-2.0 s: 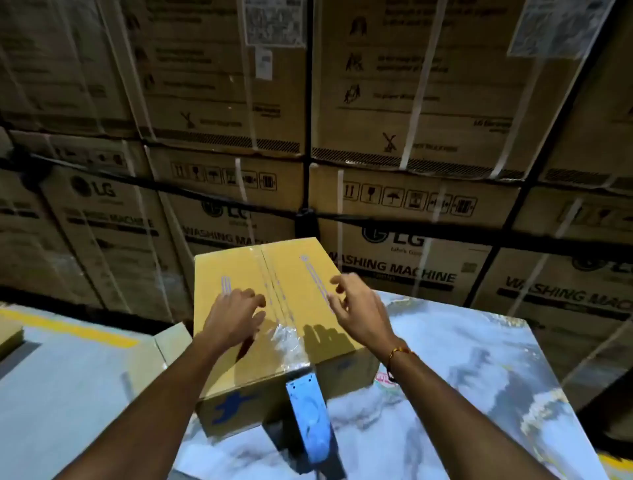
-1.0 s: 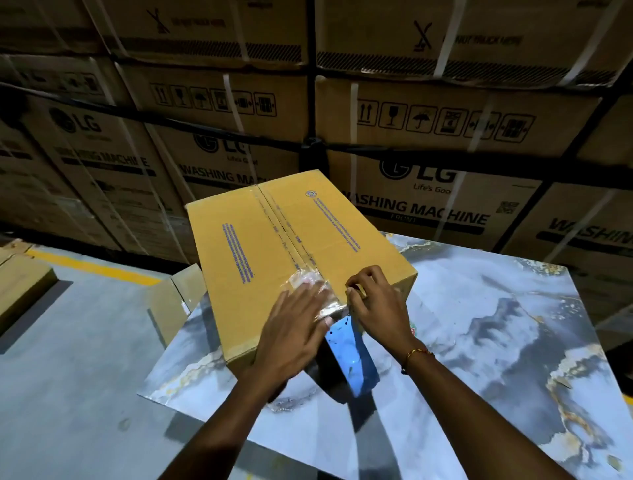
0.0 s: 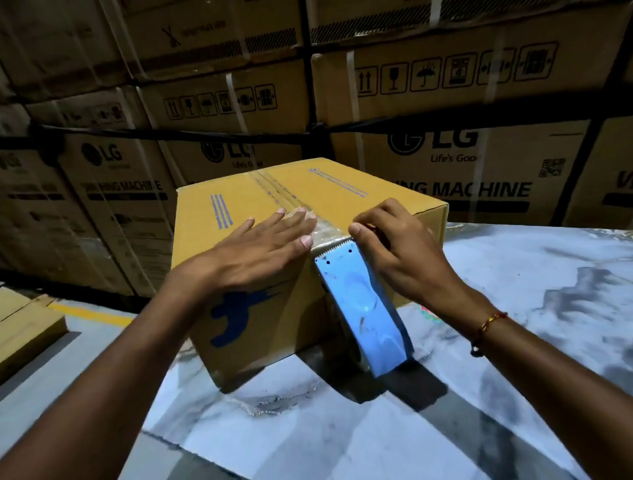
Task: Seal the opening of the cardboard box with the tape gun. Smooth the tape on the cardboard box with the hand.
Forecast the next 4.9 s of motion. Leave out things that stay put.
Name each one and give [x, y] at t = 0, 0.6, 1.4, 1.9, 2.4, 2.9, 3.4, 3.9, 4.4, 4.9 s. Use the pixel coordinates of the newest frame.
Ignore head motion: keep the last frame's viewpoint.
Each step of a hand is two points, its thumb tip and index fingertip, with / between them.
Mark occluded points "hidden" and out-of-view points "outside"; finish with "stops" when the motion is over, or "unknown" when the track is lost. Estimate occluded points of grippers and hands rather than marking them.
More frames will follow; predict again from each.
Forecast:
yellow-brown cardboard box with blue logo: [302, 259] [305, 272] [304, 273] [302, 272] [300, 270] [298, 272] [280, 288] [271, 292] [273, 285] [276, 280]
blue tape gun with clear tape roll: [362, 314] [348, 304] [372, 330] [388, 349] [388, 334] [413, 361] [412, 337] [407, 359] [411, 363] [411, 363]
left hand: [310, 240]/[316, 213] [326, 259]/[315, 218] [321, 268]/[315, 216] [334, 270]/[313, 222] [333, 271]/[313, 222] [334, 270]/[313, 219] [299, 296]/[288, 225] [282, 309]/[279, 229] [284, 302]/[279, 230] [285, 293]/[281, 231]
right hand: [356, 222]/[355, 223] [333, 306]/[343, 239] [356, 322]/[358, 259] [366, 340]/[357, 277] [347, 311]/[331, 275] [369, 343]/[364, 323] [401, 351]/[379, 297] [371, 384]/[372, 340] [292, 256]/[305, 239] [295, 260]/[295, 245]

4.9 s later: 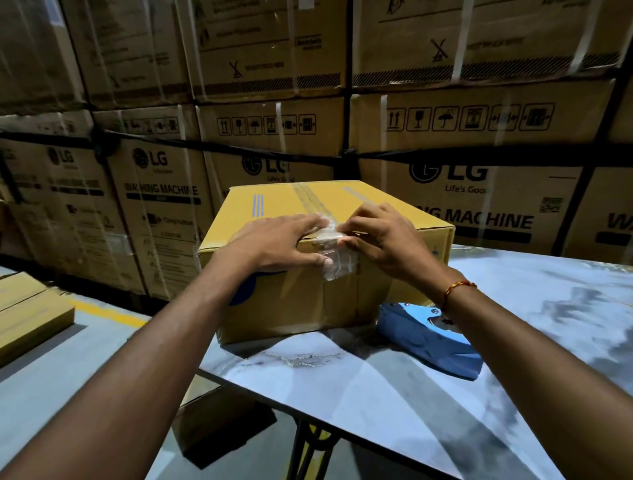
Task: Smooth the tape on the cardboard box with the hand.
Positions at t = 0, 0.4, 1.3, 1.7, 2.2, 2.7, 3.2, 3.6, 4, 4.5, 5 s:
right hand: [341, 239]/[339, 230] [338, 234]/[341, 231] [346, 239]/[342, 233] [344, 246]/[341, 233] [347, 248]/[341, 233] [334, 235]/[343, 237] [330, 238]/[344, 237] [322, 235]/[349, 237] [321, 240]/[349, 237] [317, 243]/[346, 235] [341, 244]/[343, 237]

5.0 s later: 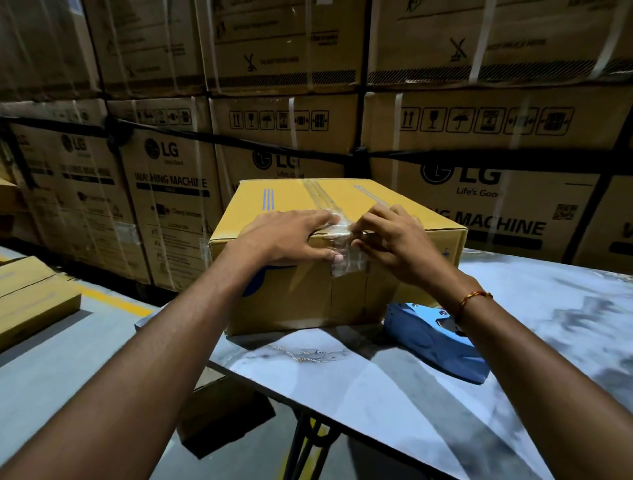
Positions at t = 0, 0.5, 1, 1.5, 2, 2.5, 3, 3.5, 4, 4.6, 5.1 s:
left hand: [343, 257]/[339, 215] [336, 254]/[338, 215] [339, 260]/[339, 215] [339, 260]/[340, 214] [340, 260]/[340, 215] [340, 260]/[340, 215] [339, 260]/[339, 213] [338, 261]/[340, 215] [337, 261]/[339, 213] [331, 271]/[339, 212] [345, 251]/[338, 215]
right hand: [351, 241]/[354, 234] [338, 242]/[354, 233] [354, 246]/[351, 230] [354, 254]/[355, 228] [358, 257]/[354, 224] [358, 266]/[356, 225] [352, 279]/[359, 224] [348, 282]/[358, 224] [352, 249]/[359, 224] [354, 250]/[358, 225] [368, 261]/[365, 224]

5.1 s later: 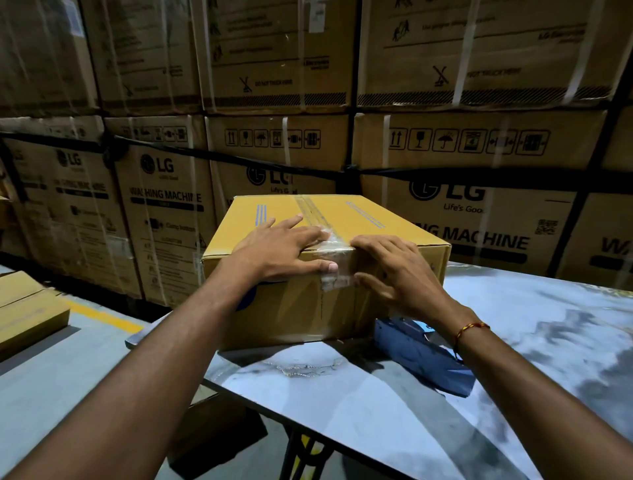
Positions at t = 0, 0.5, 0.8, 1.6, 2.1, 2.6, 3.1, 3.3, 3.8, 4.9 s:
left hand: [334, 266]/[328, 232] [347, 274]/[325, 237] [338, 289]/[325, 239] [329, 265]/[343, 239] [346, 233]/[334, 224] [339, 220]/[312, 216] [330, 298]/[303, 241] [331, 287]/[302, 245] [319, 265]/[308, 245] [326, 302]/[322, 278]
right hand: [357, 277]/[353, 241] [389, 250]/[372, 240] [361, 257]/[371, 247] [360, 252]/[365, 242] [355, 250]/[366, 247] [352, 265]/[368, 248] [342, 282]/[368, 247] [343, 278]/[368, 245] [351, 264]/[365, 247] [395, 316]/[398, 274]

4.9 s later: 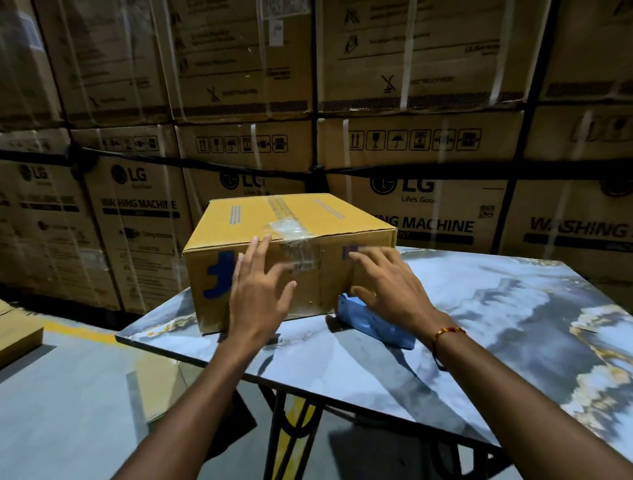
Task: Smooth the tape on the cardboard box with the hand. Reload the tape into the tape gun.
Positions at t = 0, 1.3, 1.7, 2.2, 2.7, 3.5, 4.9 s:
blue tape gun with clear tape roll: [376, 321] [389, 322] [400, 326] [408, 324] [409, 323] [407, 320] [414, 325]
left hand: [294, 284]/[289, 264] [344, 321]/[352, 319] [386, 334]/[390, 327] [381, 324]/[378, 300] [417, 310]/[388, 267] [417, 305]/[394, 273] [419, 287]/[399, 273]
right hand: [352, 290]/[353, 256] [417, 343]/[393, 308] [438, 328]/[407, 313] [454, 343]/[436, 325] [434, 341]/[429, 346] [428, 353]/[433, 356] [444, 379]/[448, 380]

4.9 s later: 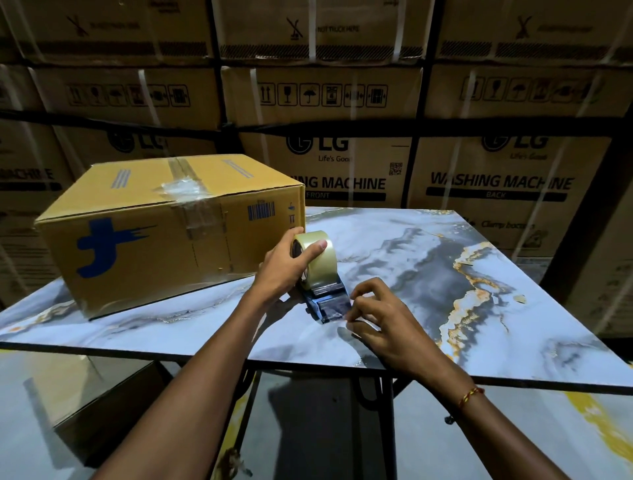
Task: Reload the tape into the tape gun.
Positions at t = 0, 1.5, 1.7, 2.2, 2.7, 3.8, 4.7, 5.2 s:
left hand: [323, 239]/[308, 229] [329, 305]/[330, 307] [325, 307]/[327, 309] [310, 310]/[312, 312] [308, 303]/[313, 308] [309, 306]/[308, 313] stops
right hand: [346, 321]/[349, 322] [383, 287]/[382, 265] [361, 299]/[358, 273] [343, 311]/[346, 303] [340, 307]/[341, 309] [341, 309]/[343, 311] [333, 307]/[335, 292] [337, 301]/[342, 295]

